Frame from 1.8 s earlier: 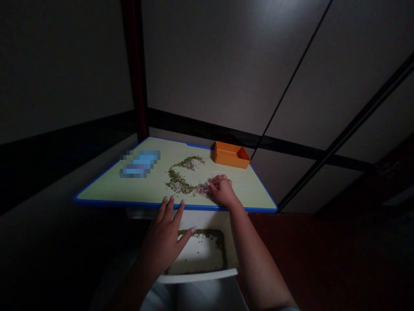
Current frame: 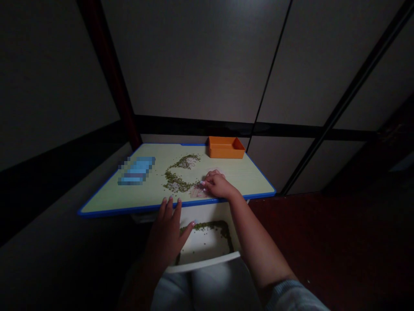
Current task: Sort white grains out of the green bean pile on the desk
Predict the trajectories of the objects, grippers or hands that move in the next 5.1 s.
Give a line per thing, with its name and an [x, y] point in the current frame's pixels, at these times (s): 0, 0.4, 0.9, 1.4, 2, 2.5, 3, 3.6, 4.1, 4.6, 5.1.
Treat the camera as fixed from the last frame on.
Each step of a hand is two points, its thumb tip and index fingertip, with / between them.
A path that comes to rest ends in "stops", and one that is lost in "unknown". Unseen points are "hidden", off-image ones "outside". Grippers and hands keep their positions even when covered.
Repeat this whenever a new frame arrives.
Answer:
translucent pink plastic scraper: [198, 190] [216, 174] [209, 177] [198, 178] [217, 183] [218, 182] [217, 185] [218, 182] [218, 183] [218, 183] [214, 182]
right hand: [202, 183]/[205, 190] [223, 169]/[222, 175] [212, 171]/[214, 175] [203, 172]/[205, 177] [222, 178]/[223, 185] [223, 174]/[222, 183] [220, 178]/[221, 185] [222, 175]/[222, 182] [223, 175]/[222, 182] [221, 177]/[221, 183] [219, 176]/[219, 181]

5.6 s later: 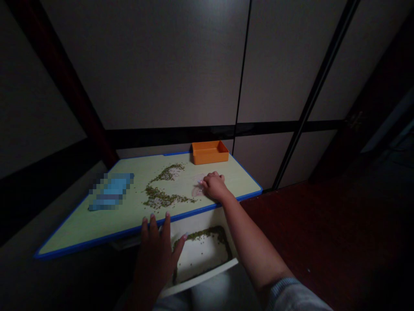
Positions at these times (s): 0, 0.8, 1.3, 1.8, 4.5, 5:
right hand: [201, 182]/[203, 186] [204, 185]/[207, 189] [206, 183]/[209, 190] [206, 186]/[210, 192] unknown

